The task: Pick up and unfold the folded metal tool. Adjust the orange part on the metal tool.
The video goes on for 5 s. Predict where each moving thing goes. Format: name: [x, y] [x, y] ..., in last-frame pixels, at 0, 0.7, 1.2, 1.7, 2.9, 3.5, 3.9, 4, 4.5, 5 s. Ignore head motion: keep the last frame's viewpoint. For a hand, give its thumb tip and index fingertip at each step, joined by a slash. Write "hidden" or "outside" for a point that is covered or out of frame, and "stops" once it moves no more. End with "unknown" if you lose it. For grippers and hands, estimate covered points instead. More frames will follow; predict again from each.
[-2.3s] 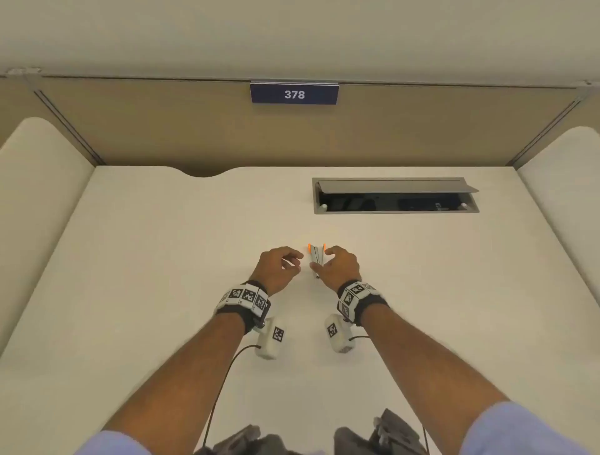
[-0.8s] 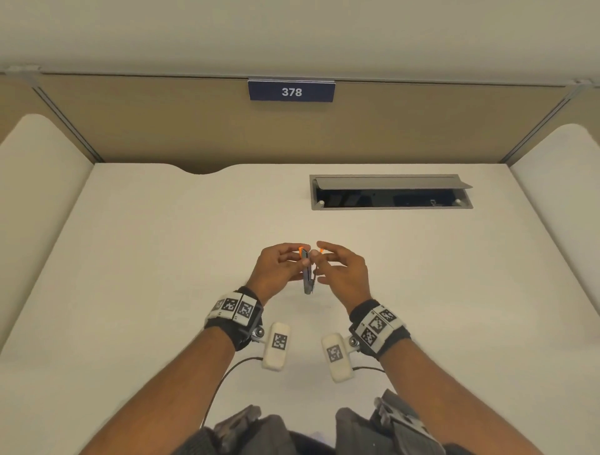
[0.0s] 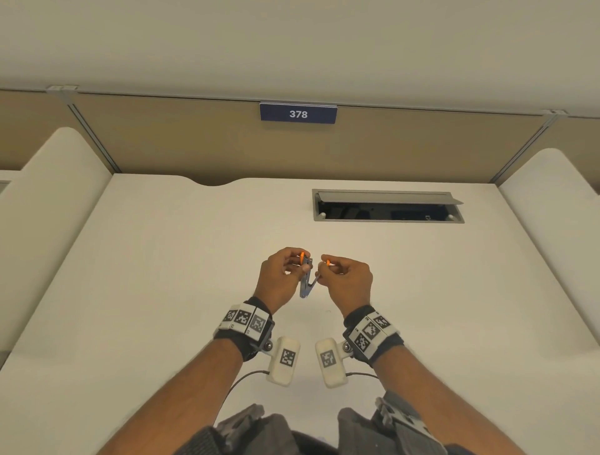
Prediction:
small grey metal stapler with orange tips: [308, 278] [309, 278] [308, 267] [315, 279] [312, 288] [313, 289] [316, 289] [317, 290] [316, 293] [307, 285]
left hand: [305, 266]/[308, 255] [302, 263]/[303, 254] [285, 262]/[286, 251] [305, 301]/[319, 280] [305, 276]/[323, 273] [309, 281]/[324, 273] [308, 281]/[326, 272] [310, 281]/[327, 273] [312, 280]/[325, 272] [309, 263]/[319, 271]
right hand: [323, 266]/[323, 258] [325, 265]/[326, 258] [337, 259]/[341, 257] [332, 245]/[329, 240] [321, 237]/[312, 244] [317, 246]/[309, 251] [315, 248]/[305, 252] [315, 248]/[304, 252] [316, 264]/[301, 256] [308, 276]/[293, 264]

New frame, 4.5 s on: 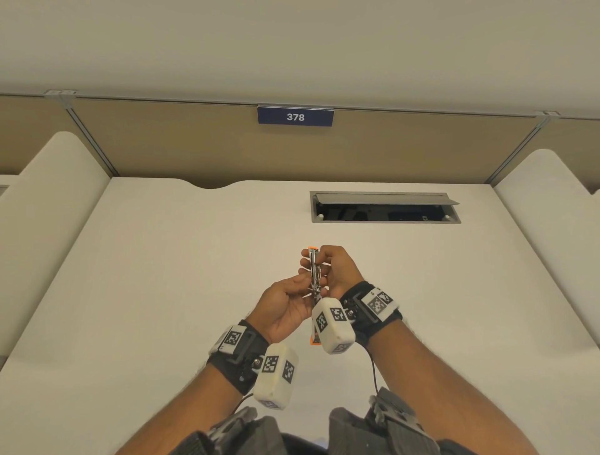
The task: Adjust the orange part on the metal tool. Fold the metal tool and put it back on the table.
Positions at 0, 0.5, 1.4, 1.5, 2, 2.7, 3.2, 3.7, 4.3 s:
small grey metal stapler with orange tips: [315, 293] [306, 286] [308, 295] [309, 296] [301, 295] [306, 287] [305, 287] stops
small strip of silver staples: hidden hidden hidden hidden [338, 261] [339, 259] [327, 257] [310, 255] hidden
left hand: [311, 281]/[323, 272] [307, 263]/[317, 272] [320, 285]/[321, 277] [319, 285]/[324, 278] [308, 284]/[310, 278] [313, 274]/[324, 269] [313, 275]/[323, 267] [309, 278]/[316, 265] [312, 277]/[310, 268]
right hand: [314, 264]/[300, 257] [306, 276]/[292, 265] [308, 254]/[305, 253] [310, 253]/[307, 251] [353, 252]/[352, 249] [334, 260]/[339, 257] [332, 257]/[332, 257] [312, 255]/[310, 248] [304, 262]/[301, 257]

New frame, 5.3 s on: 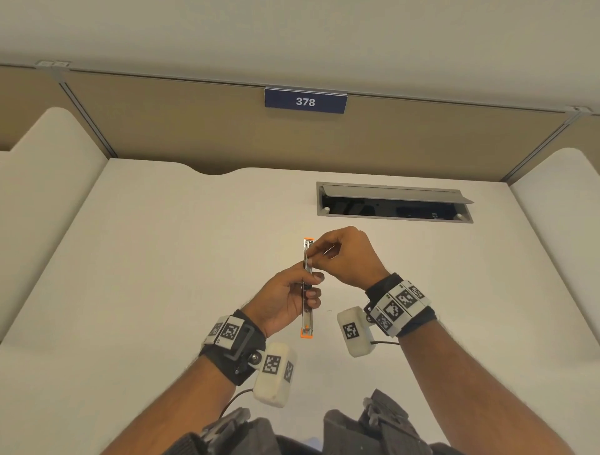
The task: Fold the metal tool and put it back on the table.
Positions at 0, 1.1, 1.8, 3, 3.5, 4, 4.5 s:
small grey metal stapler with orange tips: [307, 288] [306, 286] [309, 288] [300, 278] [310, 261] [313, 260] [319, 262]
left hand: [319, 281]/[321, 266] [315, 276]/[324, 262] [305, 260]/[316, 269] [298, 254]/[317, 252] [306, 267]/[321, 256] [308, 270]/[325, 261] [313, 270]/[330, 265]
right hand: [311, 260]/[310, 255] [318, 238]/[321, 232] [315, 263]/[313, 256] [304, 324]/[304, 295] [313, 269]/[315, 254] [322, 243]/[319, 234] [329, 241]/[317, 240]

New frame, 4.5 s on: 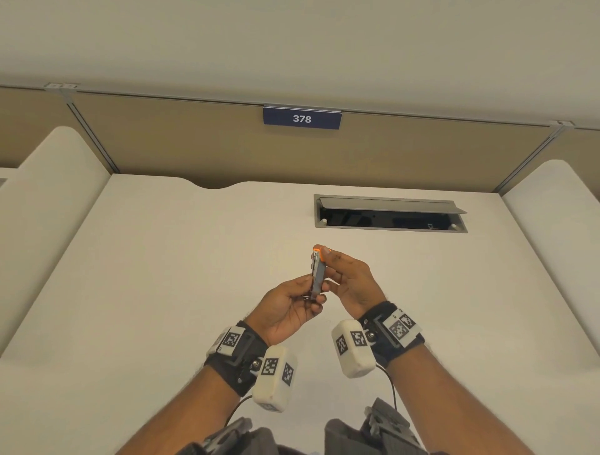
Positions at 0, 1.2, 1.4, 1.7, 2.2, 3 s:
small grey metal stapler with orange tips: [317, 272] [312, 264] [316, 261] [319, 258] [318, 256] [317, 263]
left hand: [311, 280]/[327, 275] [305, 278]/[322, 280] [304, 278]/[317, 287] [303, 295]/[308, 297] stops
right hand: [326, 252]/[315, 250] [300, 268]/[315, 253] [306, 263]/[323, 249] [310, 260]/[327, 253] [310, 258]/[324, 260] [312, 272]/[324, 268]

